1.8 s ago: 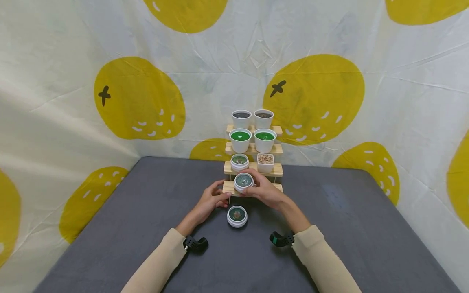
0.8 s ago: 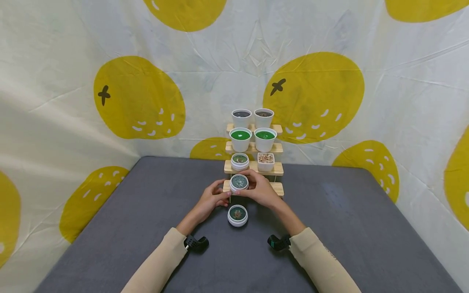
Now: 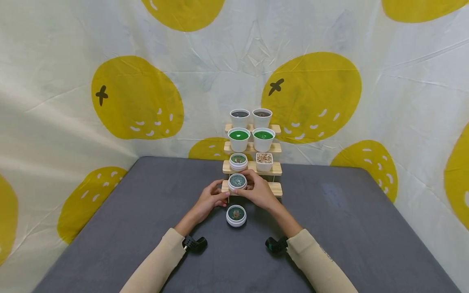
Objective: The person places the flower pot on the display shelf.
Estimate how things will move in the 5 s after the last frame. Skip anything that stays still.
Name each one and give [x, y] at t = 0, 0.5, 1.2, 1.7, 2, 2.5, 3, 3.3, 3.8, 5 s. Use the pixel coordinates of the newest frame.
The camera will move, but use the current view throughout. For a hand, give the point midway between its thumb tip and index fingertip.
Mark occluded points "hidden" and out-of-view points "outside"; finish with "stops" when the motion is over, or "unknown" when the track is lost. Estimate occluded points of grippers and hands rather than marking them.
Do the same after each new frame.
right hand: [241, 182] [241, 182] [242, 182] [242, 183] [242, 183] [242, 183] [242, 183] [242, 183] [244, 184] [245, 211]

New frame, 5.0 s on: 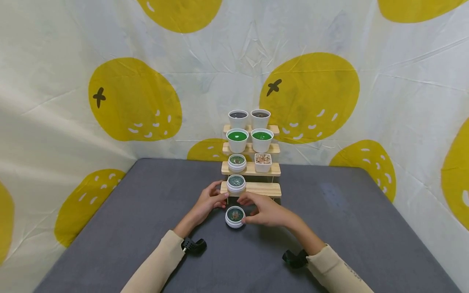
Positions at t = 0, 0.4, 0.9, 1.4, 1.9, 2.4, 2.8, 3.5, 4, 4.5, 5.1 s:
right hand: [244, 212] [240, 213] [239, 216] [238, 223] [239, 223] [240, 222] [240, 221] [240, 222] [240, 221] [240, 221] [243, 215]

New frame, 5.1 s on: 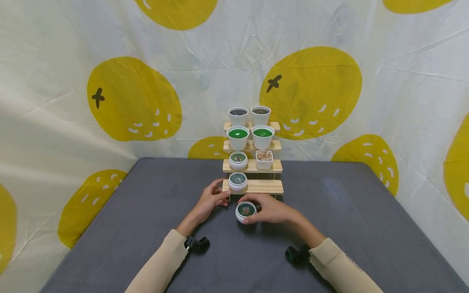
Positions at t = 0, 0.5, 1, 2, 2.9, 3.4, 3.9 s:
small round white pot with dark green and brown top: [246, 212] [259, 193] [267, 182] stops
right hand: [245, 213] [260, 194] [269, 181] stops

